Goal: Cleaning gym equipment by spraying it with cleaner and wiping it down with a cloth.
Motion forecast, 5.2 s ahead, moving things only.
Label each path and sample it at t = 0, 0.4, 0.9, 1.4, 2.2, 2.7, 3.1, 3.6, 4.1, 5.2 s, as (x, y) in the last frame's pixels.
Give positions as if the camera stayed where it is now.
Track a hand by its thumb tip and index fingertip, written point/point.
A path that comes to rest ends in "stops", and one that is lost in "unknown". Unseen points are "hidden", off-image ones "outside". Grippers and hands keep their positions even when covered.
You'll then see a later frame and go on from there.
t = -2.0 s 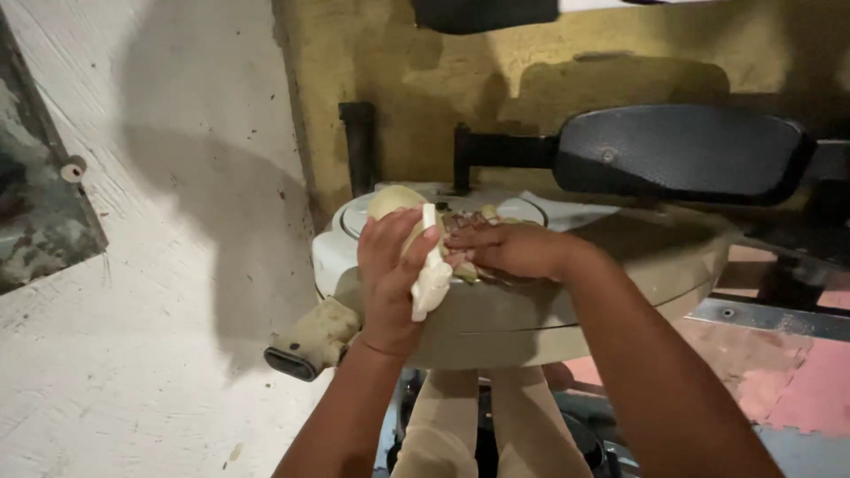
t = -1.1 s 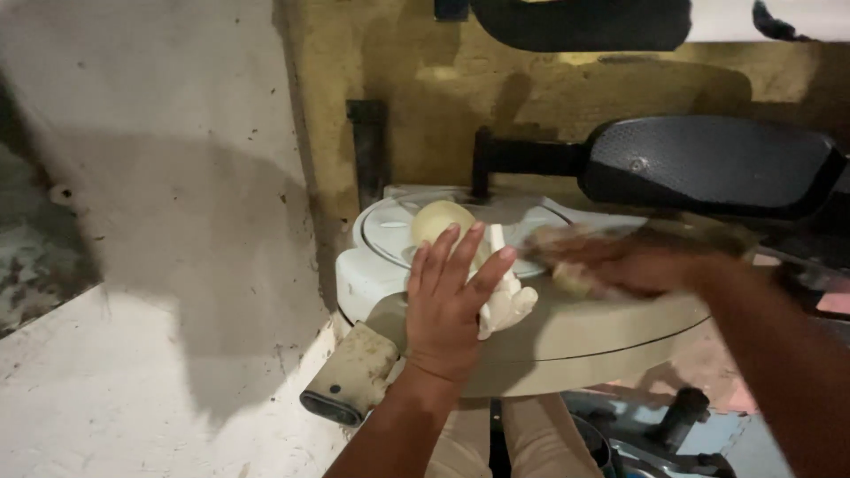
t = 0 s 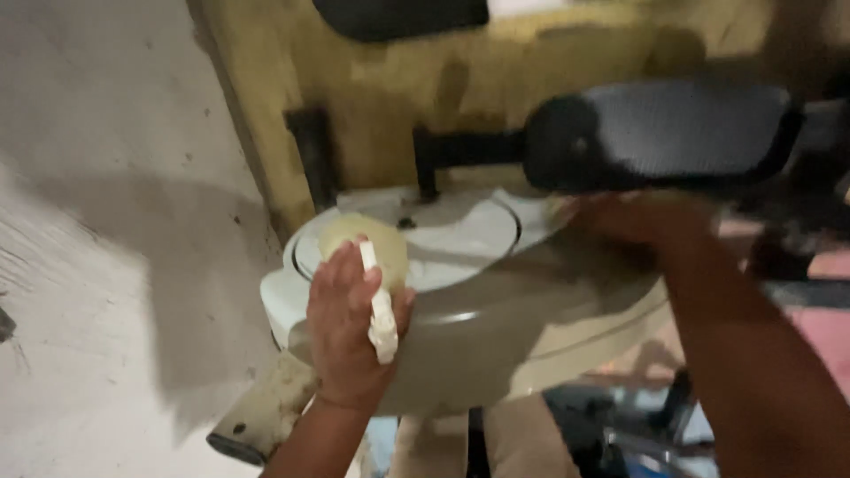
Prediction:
pale yellow spray bottle with white trigger: (372, 272) (378, 273) (258, 278) (218, 284) (200, 286) (374, 315) (589, 372) (656, 388) (645, 386) (507, 458)
red-checked cloth with yellow edge and dark back: (578, 208) (630, 230) (485, 298) (437, 239) (341, 310) (653, 247) (612, 332) (671, 319) (655, 292) (521, 426)
left hand: (411, 295)/(379, 268) (418, 294)/(387, 263) (282, 289)/(220, 244) (247, 274)/(177, 244) (240, 284)/(161, 259) (411, 334)/(380, 313) (591, 392)/(628, 393) (646, 379)/(694, 368) (651, 387)/(659, 337) (532, 432)/(551, 399)
right hand: (534, 267)/(503, 252) (590, 262)/(570, 239) (480, 302)/(458, 291) (413, 246)/(429, 228) (343, 323)/(324, 295) (546, 292)/(548, 263) (574, 356)/(589, 329) (658, 323)/(687, 309) (668, 305)/(651, 294) (546, 428)/(530, 414)

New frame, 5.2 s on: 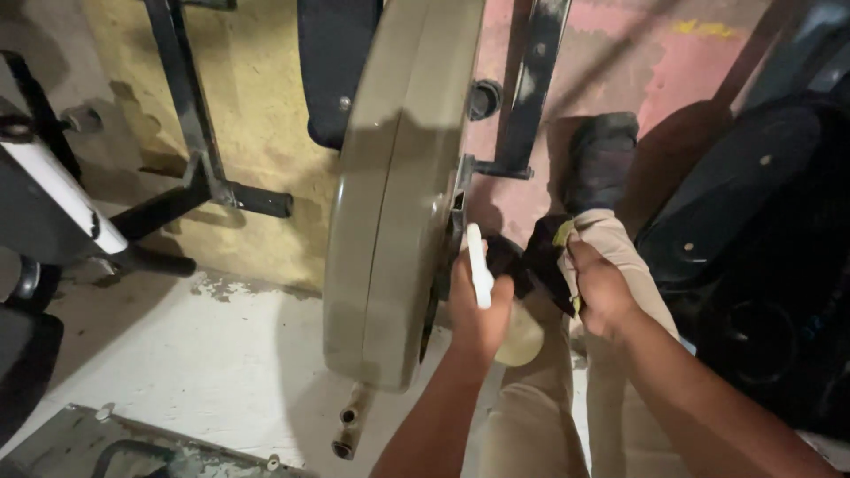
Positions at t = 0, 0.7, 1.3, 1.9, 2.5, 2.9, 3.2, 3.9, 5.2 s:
pale yellow spray bottle with white trigger: (505, 312) (471, 305) (402, 224) (410, 208) (406, 213) (405, 203) (367, 242) (340, 256) hidden
red-checked cloth with yellow edge and dark back: (555, 263) (540, 234) (477, 120) (490, 30) (468, 150) (468, 33) (415, 161) (396, 72) hidden
left hand: (500, 275)/(478, 241) (476, 304)/(459, 262) (402, 225)/(358, 199) (412, 218)/(366, 189) (413, 221)/(374, 191) (420, 209)/(383, 173) (377, 252)/(349, 227) (350, 246)/(319, 222) unknown
right hand: (575, 237)/(555, 245) (555, 219)/(538, 235) (477, 128)/(445, 133) (492, 39)/(477, 51) (471, 152)/(446, 158) (471, 57)/(448, 56) (421, 204)/(409, 174) (379, 113)/(368, 76) unknown

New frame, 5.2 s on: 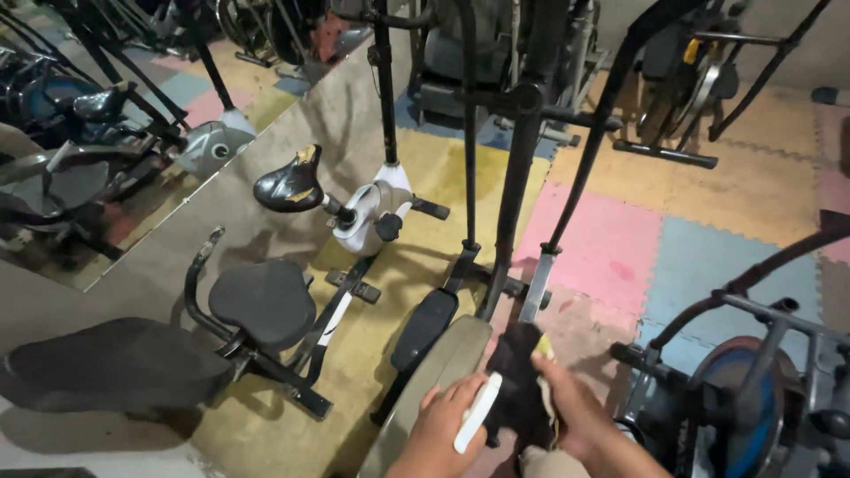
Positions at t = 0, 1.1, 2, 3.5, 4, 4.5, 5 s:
pale yellow spray bottle with white trigger: (475, 418) (497, 322) (660, 99) outside outside outside outside
red-checked cloth with yellow edge and dark back: (523, 382) (635, 300) (757, 101) outside outside outside outside
left hand: (477, 427)/(480, 377) (517, 308)/(513, 267) (672, 99)/(672, 52) outside outside outside outside
right hand: (535, 358)/(515, 367) (648, 284)/(631, 265) (787, 76)/(768, 87) outside outside outside outside

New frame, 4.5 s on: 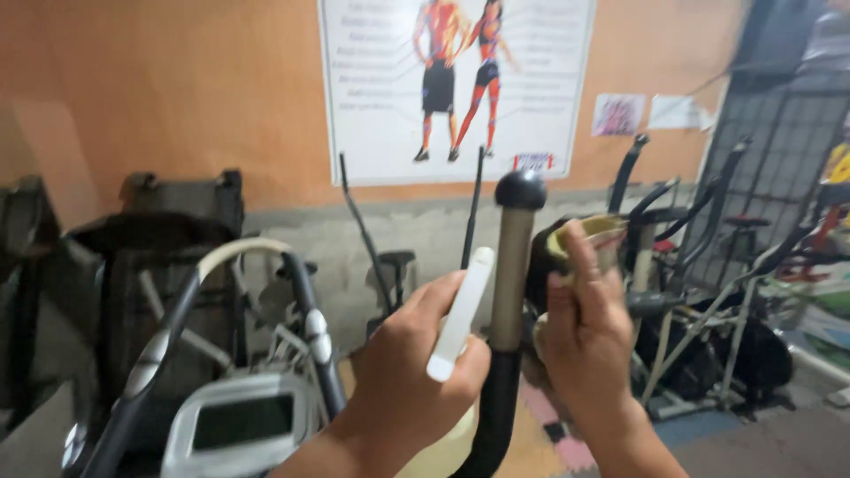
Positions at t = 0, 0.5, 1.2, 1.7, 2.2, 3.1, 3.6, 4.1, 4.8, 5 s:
pale yellow spray bottle with white trigger: (452, 372) (441, 309) (440, 322) (444, 342) (428, 328) (447, 339) (424, 394) (448, 437) outside outside
red-checked cloth with yellow edge and dark back: (574, 259) (507, 205) (542, 277) (637, 157) (491, 189) (515, 225) (508, 304) (498, 447) (513, 345) (501, 431)
left hand: (467, 336)/(467, 274) (464, 274)/(463, 221) (480, 268)/(479, 238) (483, 287)/(480, 262) (457, 272)/(456, 239) (462, 296)/(465, 248) (446, 347)/(448, 309) (458, 416)/(456, 362) (421, 456)/(426, 406) (442, 466)/(445, 406)
right hand: (547, 283)/(548, 242) (493, 192)/(489, 139) (558, 261)/(543, 251) (694, 150)/(634, 158) (514, 165)/(507, 163) (481, 235)/(516, 202) (490, 301)/(506, 276) (471, 452)/(529, 416) (496, 343)/(509, 321) (479, 425)/(504, 394)

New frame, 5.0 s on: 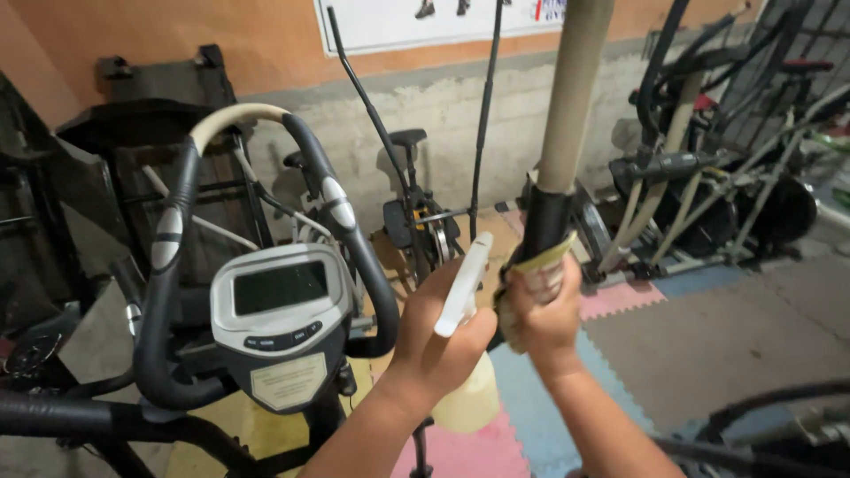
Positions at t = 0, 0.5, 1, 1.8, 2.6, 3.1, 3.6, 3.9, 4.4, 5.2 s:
pale yellow spray bottle with white trigger: (465, 348) (485, 357) (472, 372) (440, 408) (438, 404) (467, 392) (476, 396) (472, 386) (477, 375) (472, 354)
red-checked cloth with yellow edge and dark back: (534, 281) (626, 285) (590, 229) (524, 317) (536, 269) (533, 321) (510, 327) (545, 281) (541, 295) (540, 303)
left hand: (481, 311)/(480, 257) (510, 314)/(513, 280) (495, 329)/(489, 287) (460, 371)/(455, 328) (453, 378)/(451, 334) (477, 383)/(473, 340) (483, 381)/(470, 343) (484, 371)/(475, 324) (491, 356)/(499, 308) (488, 336)/(498, 284)
right hand: (511, 277)/(537, 247) (673, 279)/(625, 285) (581, 207)/(613, 181) (514, 297)/(535, 285) (519, 278)/(571, 250) (540, 291)/(547, 289) (517, 288)/(519, 290) (522, 283)/(550, 246) (521, 292)/(541, 258) (519, 297)/(544, 264)

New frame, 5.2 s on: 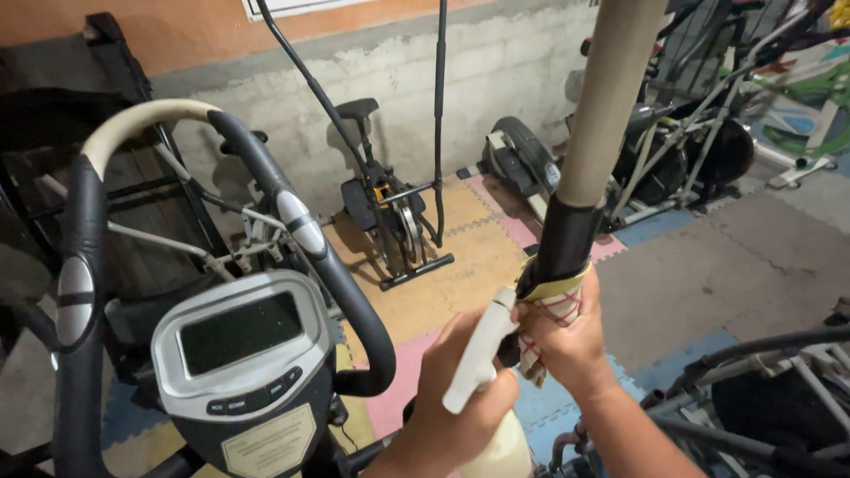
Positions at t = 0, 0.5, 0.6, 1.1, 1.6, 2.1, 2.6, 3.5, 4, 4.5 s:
pale yellow spray bottle with white trigger: (489, 398) (498, 343) (504, 339) (536, 332) (541, 267) (545, 268) (477, 376) outside outside outside
red-checked cloth with yellow edge and dark back: (547, 312) (546, 293) (552, 270) (600, 126) outside outside (554, 161) (544, 291) (533, 364) (456, 377)
left hand: (503, 373)/(507, 309) (509, 323)/(514, 254) (512, 313)/(518, 236) (551, 314)/(562, 223) (558, 246)/(563, 168) (561, 230)/(556, 132) (493, 334)/(488, 261) (410, 446)/(393, 383) (405, 457)/(399, 399) outside/(361, 453)
right hand: (523, 307)/(546, 268) (514, 289)/(539, 255) (518, 268)/(552, 229) (618, 85)/(621, 67) outside outside (530, 161)/(563, 102) (517, 289)/(573, 251) (505, 397)/(517, 333) (449, 391)/(430, 363)

